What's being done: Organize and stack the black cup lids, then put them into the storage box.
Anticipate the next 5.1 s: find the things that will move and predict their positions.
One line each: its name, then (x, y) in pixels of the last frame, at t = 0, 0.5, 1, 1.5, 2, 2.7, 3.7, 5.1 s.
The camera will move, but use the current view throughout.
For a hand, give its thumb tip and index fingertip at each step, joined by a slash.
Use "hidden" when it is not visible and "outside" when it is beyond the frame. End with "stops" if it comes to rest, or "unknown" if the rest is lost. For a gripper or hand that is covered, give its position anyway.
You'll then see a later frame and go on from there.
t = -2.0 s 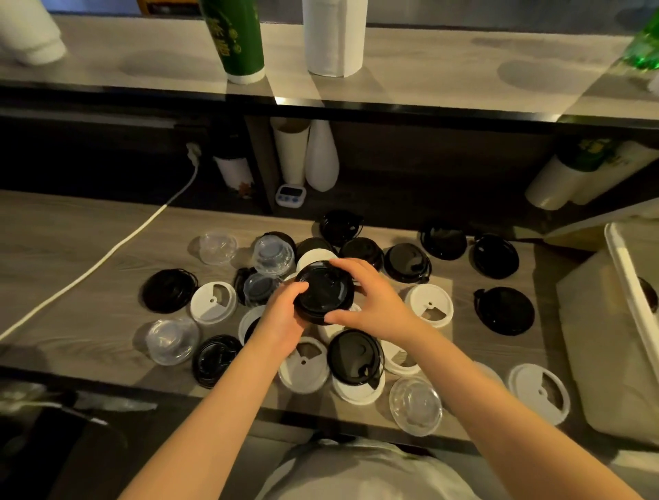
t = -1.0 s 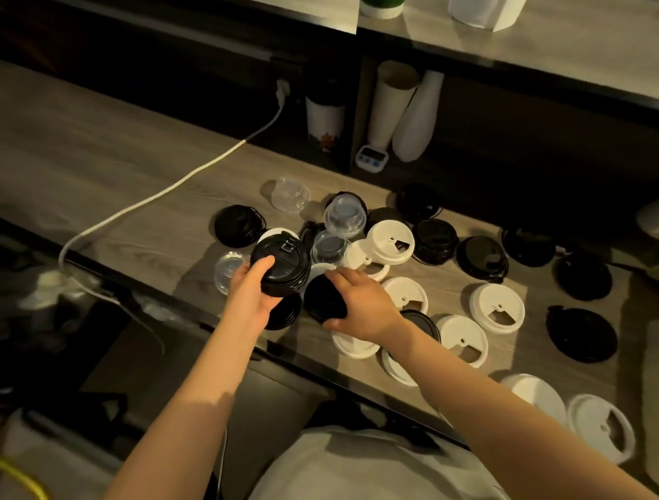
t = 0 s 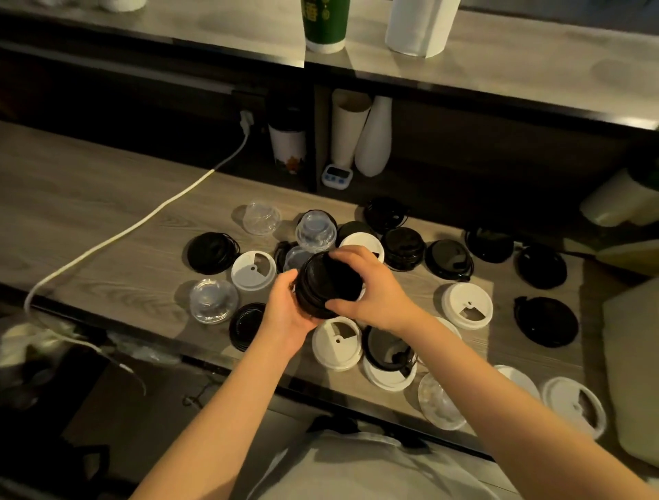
stack of black cup lids: (314, 292) (300, 295) (195, 301) (198, 308) (251, 280) (426, 300) (412, 263) (185, 216)
black cup lid: (248, 326) (248, 326) (242, 328) (236, 331) (307, 276) (457, 293) hidden hidden
left hand: (301, 272)/(325, 271) (293, 289)/(290, 276) (185, 299)/(175, 291) (189, 307)/(178, 299) (244, 279)/(231, 267) (415, 288)/(425, 275) (407, 252)/(394, 245) (174, 213)/(169, 211)
right hand: (326, 305)/(327, 255) (314, 282)/(317, 258) (261, 337)/(251, 301) (250, 350)/(237, 304) (304, 302)/(312, 249) (425, 319)/(433, 259) (461, 308)/(468, 264) (236, 249)/(237, 226)

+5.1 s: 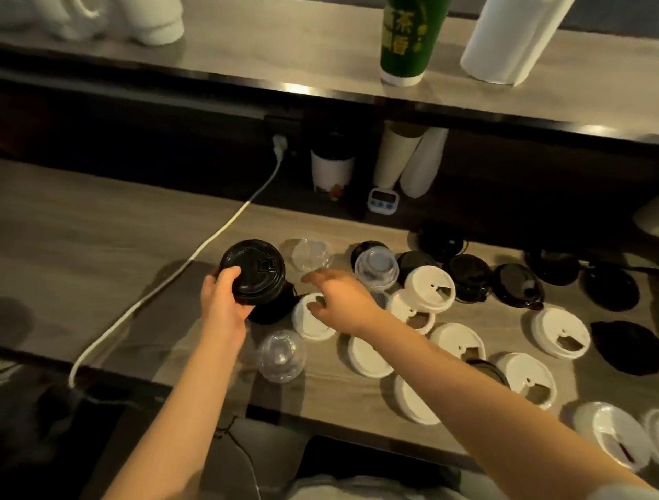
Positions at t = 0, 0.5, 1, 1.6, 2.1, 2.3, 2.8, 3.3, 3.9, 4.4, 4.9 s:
stack of black cup lids: (252, 272) (222, 280) (253, 249) (238, 261) (374, 262) (436, 277) (573, 306) outside outside outside outside
black cup lid with tab: (274, 304) (263, 298) (309, 258) (326, 263) (479, 284) (552, 316) outside outside outside outside outside
left hand: (240, 270)/(236, 268) (209, 278)/(206, 276) (241, 248)/(239, 241) (225, 258)/(224, 253) (365, 256)/(361, 252) (427, 269)/(417, 260) (566, 297)/(548, 282) outside outside outside outside
right hand: (309, 302)/(303, 274) (259, 322)/(263, 279) (299, 282)/(310, 240) (318, 286)/(330, 241) (457, 304)/(492, 270) (525, 329)/(565, 302) (634, 359)/outside outside outside outside outside

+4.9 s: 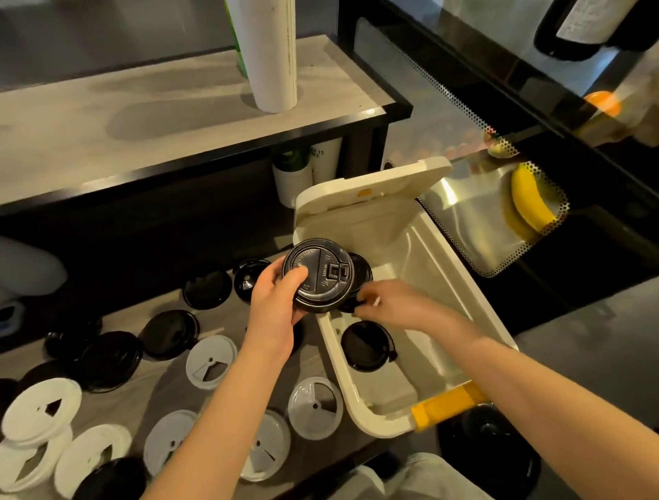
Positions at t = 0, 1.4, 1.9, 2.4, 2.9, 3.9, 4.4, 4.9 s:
stack of black cup lids: (318, 274) (349, 259) (342, 266) stops
black cup lid with tab: (169, 334) (169, 334) (169, 334) (169, 334) (169, 334) (173, 332) (180, 333) (183, 332)
black cup lid with tab: (297, 336) (297, 336) (297, 336) (297, 336) (297, 336) (276, 333) (282, 333) (286, 334)
left hand: (302, 268)/(299, 253) (319, 256)/(305, 236) (322, 265)/(298, 230) (319, 264)/(297, 230) (321, 264)/(296, 231) (155, 353)/(145, 326) (179, 340)/(154, 312) (181, 336)/(160, 310)
right hand: (353, 309)/(356, 299) (354, 246)/(360, 246) (333, 259)/(346, 255) (337, 268)/(344, 256) (343, 257)/(366, 247) (255, 328)/(263, 304) (258, 348)/(282, 311) (262, 340)/(281, 313)

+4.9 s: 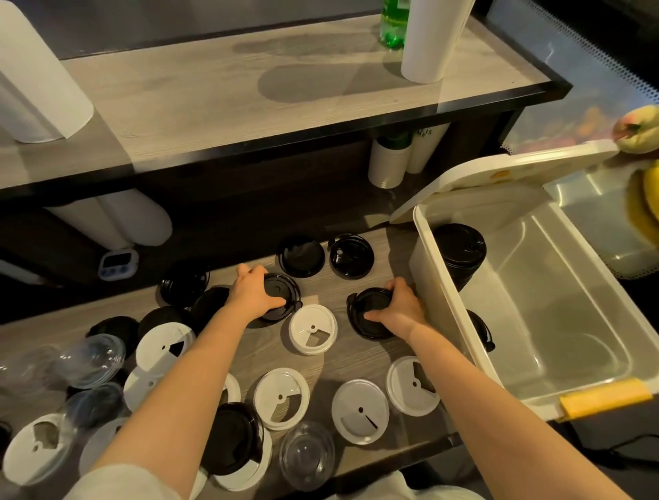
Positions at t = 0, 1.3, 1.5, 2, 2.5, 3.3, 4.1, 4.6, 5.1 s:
black cup lid with tab: (276, 297) (240, 395) (231, 401) (151, 399) (109, 393) (117, 394) (122, 390) (144, 382) (152, 401)
black cup lid with tab: (372, 312) (259, 359) (249, 363) hidden hidden hidden hidden hidden hidden
black cup lid with tab: (210, 305) (210, 305) (210, 305) (210, 305) (215, 315) (229, 319) (233, 333) (199, 330) (180, 361)
left hand: (285, 300)/(263, 273) (237, 356)/(243, 339) (232, 370)/(230, 350) (151, 384)/(143, 371) (105, 389)/(94, 376) (114, 388)/(105, 375) (118, 382)/(109, 371) (144, 374)/(134, 360) (135, 362)/(162, 350)
right hand: (364, 314)/(382, 290) (259, 349)/(271, 328) (257, 358)/(258, 341) (216, 339)/(219, 335) (200, 319)/(230, 283) (228, 327)/(239, 280) (229, 333)/(225, 302) (207, 328)/(194, 304) (171, 363)/(168, 333)

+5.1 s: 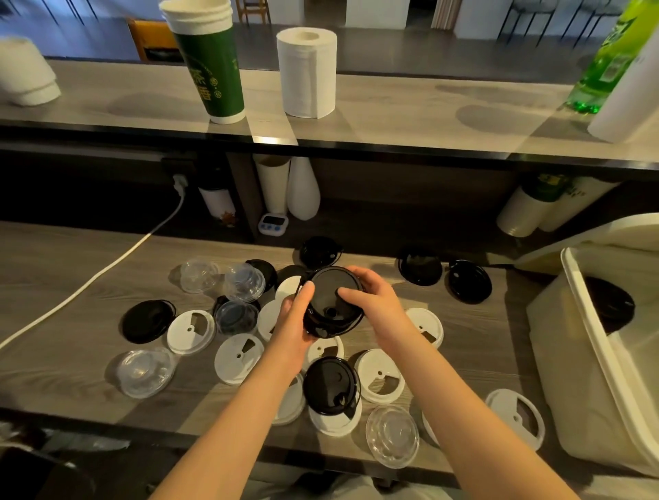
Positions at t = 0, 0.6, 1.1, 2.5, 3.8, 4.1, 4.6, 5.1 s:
black cup lid with tab: (328, 308) (323, 313) (272, 331) (321, 353) (433, 300) (402, 285) (395, 282) (392, 299)
black cup lid with tab: (335, 297) (325, 306) hidden hidden hidden hidden hidden hidden
black cup lid with tab: (332, 387) (332, 387) (332, 381) (325, 332) hidden hidden hidden hidden
black cup lid with tab: (468, 281) (468, 281) (468, 281) (468, 281) (468, 281) (466, 278) (454, 286) (451, 281)
left hand: (311, 282)/(317, 286) (312, 295)/(314, 291) (258, 323)/(253, 320) (295, 320)/(326, 321) (425, 291)/(429, 288) (397, 275)/(390, 273) (389, 273)/(384, 273) (390, 291)/(375, 286)
right hand: (337, 292)/(341, 270) (331, 294)/(338, 287) (323, 371)/(325, 331) (319, 369)/(317, 307) (480, 287)/(478, 281) (460, 288)/(479, 265) (459, 297)/(460, 275) (451, 277)/(462, 265)

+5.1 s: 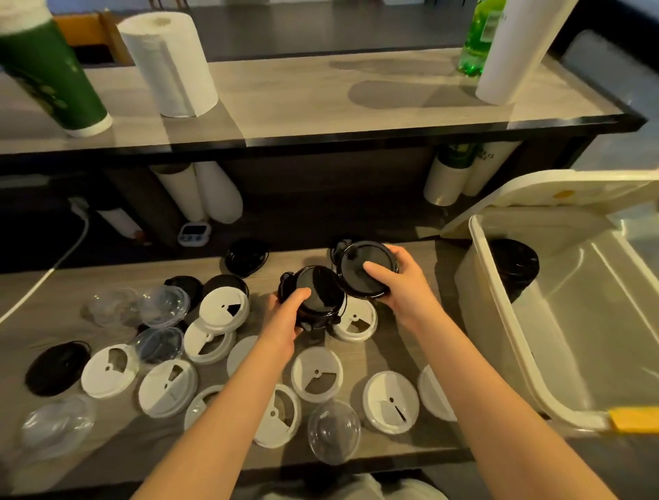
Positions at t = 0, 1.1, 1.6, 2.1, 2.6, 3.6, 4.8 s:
black cup lid with tab: (314, 296) (305, 322) (296, 296) (281, 280) (284, 282) (274, 329) (412, 290)
black cup lid with tab: (367, 268) (311, 310) hidden hidden hidden hidden hidden
black cup lid with tab: (341, 253) (341, 253) (341, 253) (345, 248) (345, 260) (276, 313) (416, 280)
left hand: (309, 290)/(296, 286) (300, 313)/(298, 299) (285, 290)/(282, 287) (269, 273)/(266, 270) (276, 275)/(269, 272) (257, 308)/(274, 301) (396, 279)/(400, 266)
right hand: (361, 266)/(372, 251) (314, 292)/(312, 286) (354, 272)/(363, 265) (340, 266)/(356, 235) (338, 276)/(357, 239) (275, 346)/(262, 275) (422, 270)/(419, 253)

